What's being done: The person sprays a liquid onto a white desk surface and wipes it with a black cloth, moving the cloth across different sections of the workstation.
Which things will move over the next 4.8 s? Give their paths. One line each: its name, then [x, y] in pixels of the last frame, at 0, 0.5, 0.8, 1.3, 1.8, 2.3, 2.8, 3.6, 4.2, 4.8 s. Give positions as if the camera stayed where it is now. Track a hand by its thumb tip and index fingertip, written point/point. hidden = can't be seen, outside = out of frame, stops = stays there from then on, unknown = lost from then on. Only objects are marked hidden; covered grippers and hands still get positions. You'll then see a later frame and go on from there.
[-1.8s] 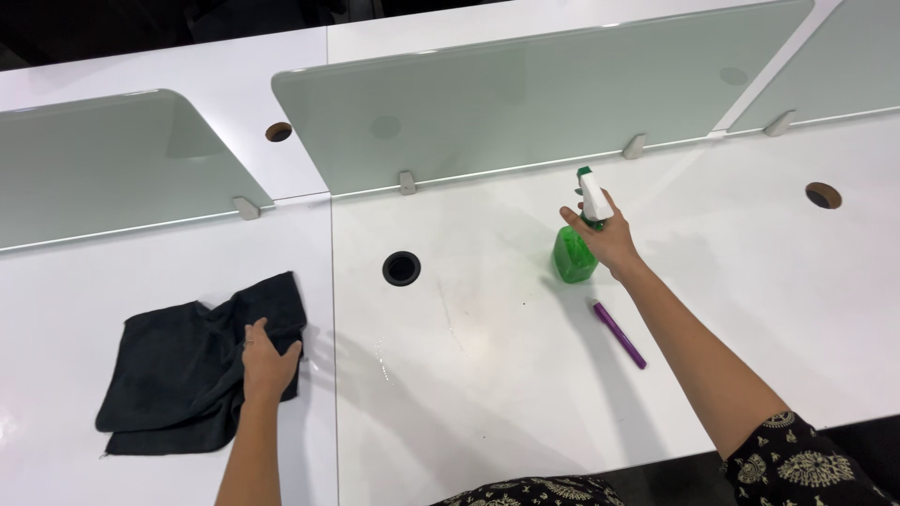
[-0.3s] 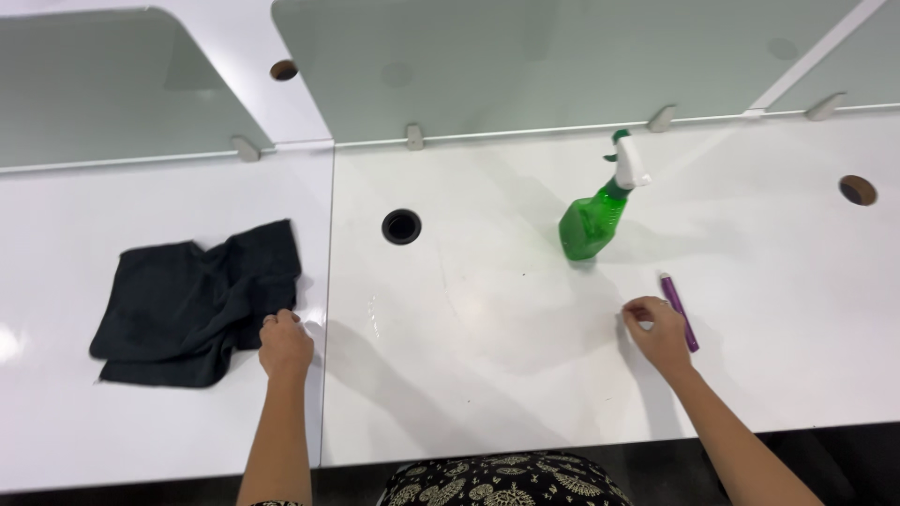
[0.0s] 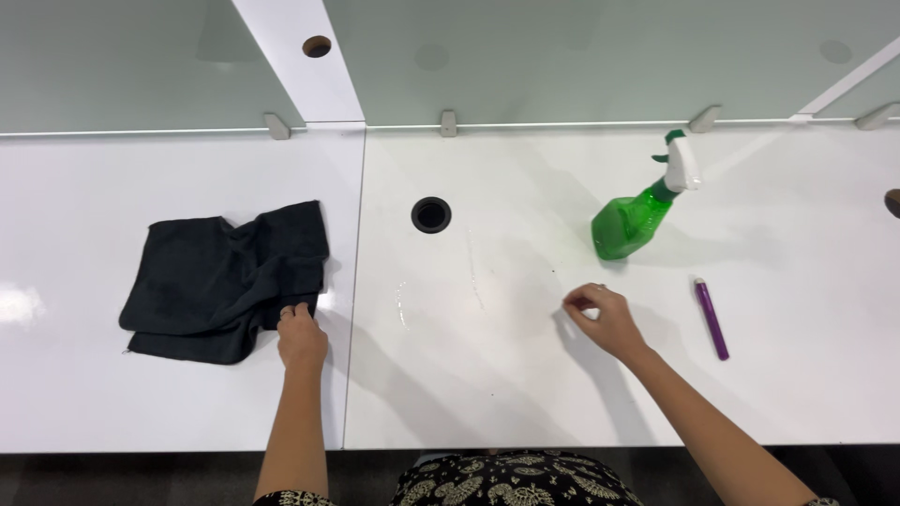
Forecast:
black cloth: [228, 282] [261, 292] [285, 306] [318, 310] [371, 312] [367, 294] [328, 265] [326, 261] [317, 251] [320, 253]
left hand: [314, 322]/[301, 306] [383, 365]/[382, 367] [401, 334]/[407, 331] [337, 283]/[307, 263] [377, 275]/[356, 251] [363, 249]/[355, 223] [348, 213]/[333, 185] [328, 186]/[314, 170] [316, 191]/[314, 171] [316, 182]/[311, 166]
right hand: [568, 306]/[568, 301] [434, 287]/[436, 282] [402, 288]/[394, 278] [405, 320]/[416, 282] [442, 286]/[458, 264] [407, 252]/[421, 223] [361, 234]/[358, 204] [346, 203]/[353, 182] [343, 205]/[353, 174] [339, 198]/[343, 161]

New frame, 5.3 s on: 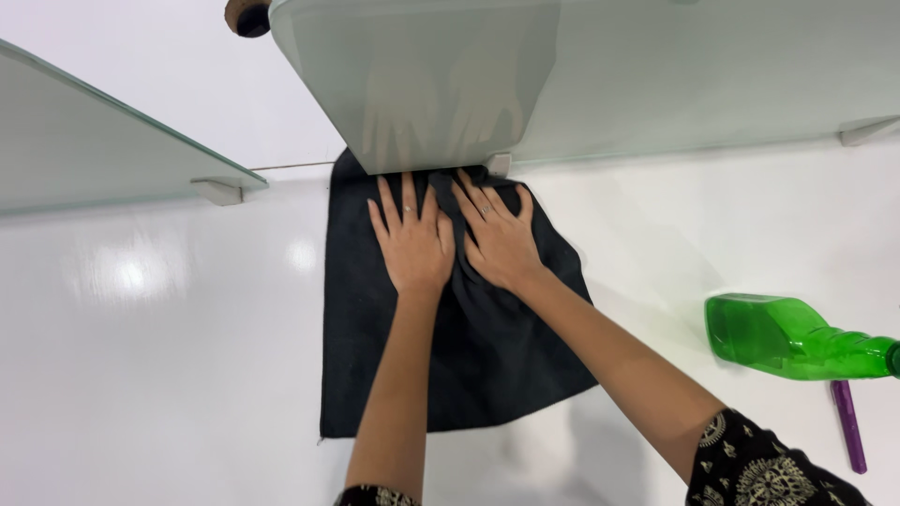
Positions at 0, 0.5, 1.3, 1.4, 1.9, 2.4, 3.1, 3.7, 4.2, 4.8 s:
black cloth: [447, 302] [480, 319] [489, 336] [492, 351] [509, 449] [525, 492] [503, 480] [495, 440] [503, 489] outside
left hand: [440, 213]/[428, 184] [481, 236]/[468, 207] [485, 272]/[476, 245] [488, 292]/[478, 265] [508, 404]/[500, 371] [521, 447]/[512, 412] [501, 411]/[489, 382] [484, 368]/[470, 340] [496, 442]/[485, 411] outside/[508, 469]
right hand: [467, 233]/[459, 188] [501, 245]/[523, 187] [514, 284]/[517, 242] [518, 302]/[519, 261] [526, 414]/[528, 369] [542, 464]/[537, 419] [522, 426]/[534, 380] [503, 379]/[499, 339] [514, 453]/[514, 410] outside/[537, 477]

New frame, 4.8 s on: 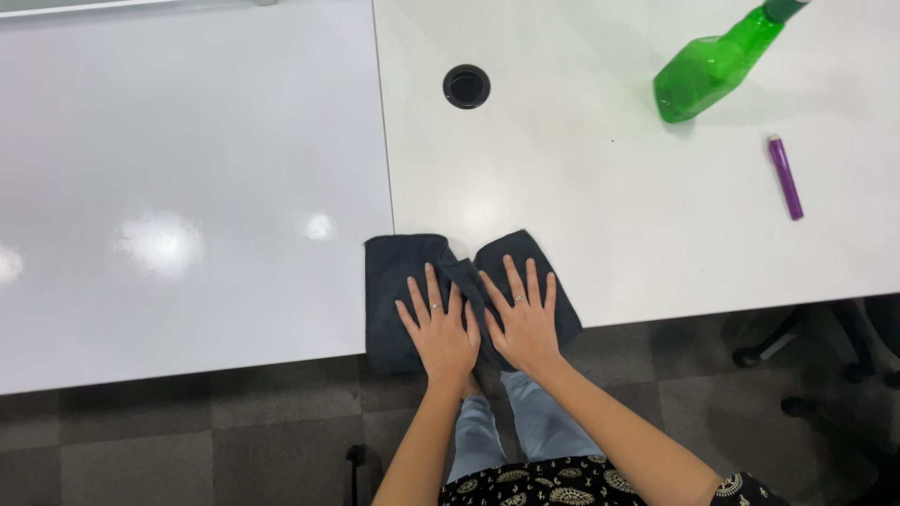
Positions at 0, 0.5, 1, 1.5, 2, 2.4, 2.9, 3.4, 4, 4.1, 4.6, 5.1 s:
black cloth: [471, 309] [494, 299] [507, 274] [496, 268] [479, 238] [464, 192] [455, 157] [431, 134] [432, 139] [432, 137] [425, 140] [414, 143]
left hand: [468, 302]/[456, 274] [492, 291]/[474, 267] [518, 251]/[477, 226] [494, 222]/[459, 196] [477, 145]/[437, 117] [457, 89]/[411, 62] [446, 73]/[406, 41] [430, 19]/outside [427, 19]/outside [427, 14]/outside [427, 19]/outside [416, 21]/outside
right hand: [486, 310]/[482, 271] [523, 300]/[524, 261] [528, 267]/[544, 228] [506, 240]/[524, 196] [489, 165]/[515, 120] [471, 109]/[490, 64] [457, 48]/outside [442, 14]/outside [436, 12]/outside [435, 13]/outside [435, 14]/outside [427, 16]/outside

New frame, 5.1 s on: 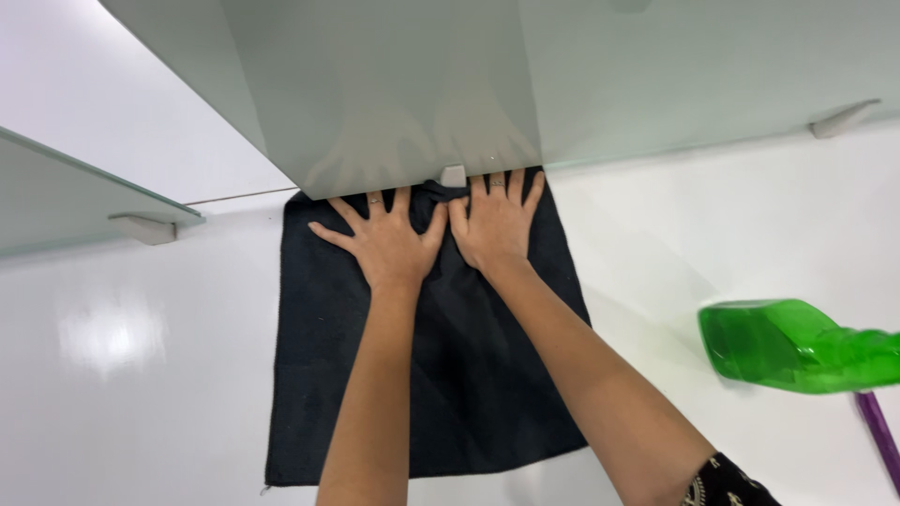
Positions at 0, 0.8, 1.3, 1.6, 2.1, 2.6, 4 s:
black cloth: [426, 330] [461, 347] [525, 409] [556, 449] [561, 456] [573, 476] [527, 440]
left hand: [445, 205]/[403, 166] [460, 253]/[423, 222] [530, 329]/[492, 297] [565, 385]/[535, 348] [579, 425]/[551, 379] [580, 449]/[559, 404] [583, 396]/[548, 331]
right hand: [458, 198]/[480, 159] [484, 251]/[506, 205] [542, 328]/[564, 283] [576, 382]/[597, 337] [594, 427]/[619, 379] [605, 456]/[629, 400] [799, 449]/[807, 389]

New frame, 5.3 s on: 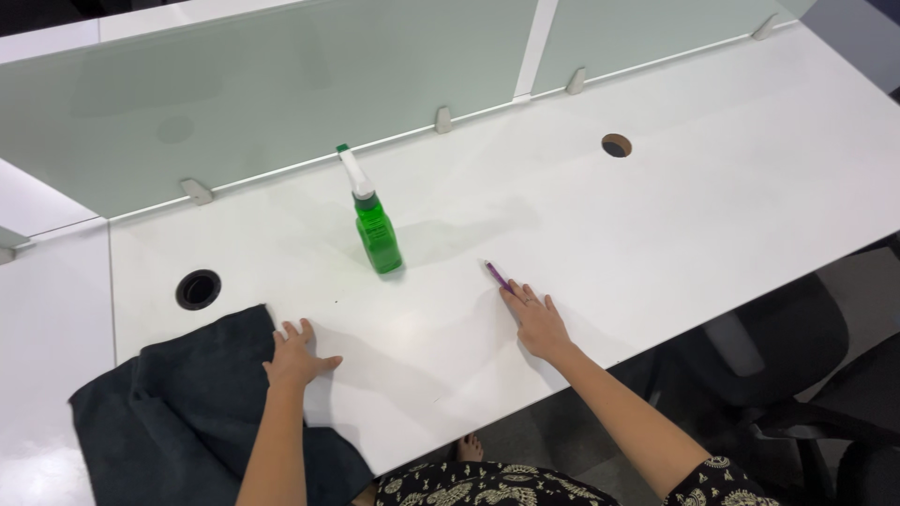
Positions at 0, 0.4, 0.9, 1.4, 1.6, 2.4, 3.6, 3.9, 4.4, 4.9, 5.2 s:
green spray bottle: [373, 222] [373, 222] [373, 222] [373, 222] [373, 222] [372, 271] [456, 391] [448, 389] [430, 365] [444, 383] [473, 422]
purple pen: [503, 282] [569, 264] [594, 266] [578, 291] stops
left hand: [342, 363]/[304, 320] [343, 369]/[304, 326] [350, 365]/[313, 321] [330, 234]/[283, 215] [359, 196]/[312, 152] [337, 253]/[342, 240] [273, 366]/[240, 348] [285, 360]/[261, 340] [287, 365]/[263, 343] [289, 362]/[265, 342] [292, 353]/[268, 334]
right hand: [532, 324]/[505, 289] [587, 303]/[570, 272] [598, 307]/[585, 275] [454, 256]/[472, 220] [378, 249]/[406, 189] [346, 284]/[356, 235] [370, 356]/[381, 349] [371, 356]/[368, 343] [352, 323]/[356, 313] [363, 344]/[367, 336] [390, 388]/[394, 378]

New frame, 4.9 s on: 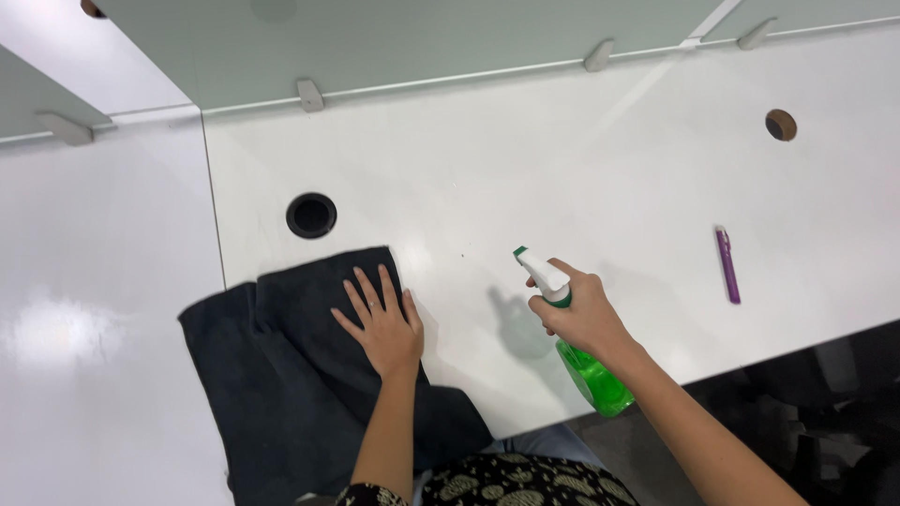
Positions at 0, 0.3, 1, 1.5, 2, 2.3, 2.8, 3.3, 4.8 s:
green spray bottle: [579, 344] [602, 388] [671, 427] [661, 338] [644, 189] [635, 158] [617, 157] [617, 157] hidden
purple pen: [727, 264] [727, 264] [727, 264] [727, 264] [727, 264] [727, 264] [727, 264] [586, 278] hidden
left hand: [407, 293]/[381, 267] [408, 284]/[383, 258] [399, 289]/[374, 266] [389, 279]/[359, 267] [360, 235]/[319, 221] [354, 223]/[313, 206] [346, 237]/[306, 221] [304, 301]/[266, 291] unknown
right hand: [533, 300]/[531, 289] [550, 351]/[547, 338] [617, 386]/[617, 380] [656, 309]/[653, 294] [662, 153]/[690, 127] [658, 105]/[681, 87] [613, 181]/[686, 129] [582, 284]/[595, 270] outside

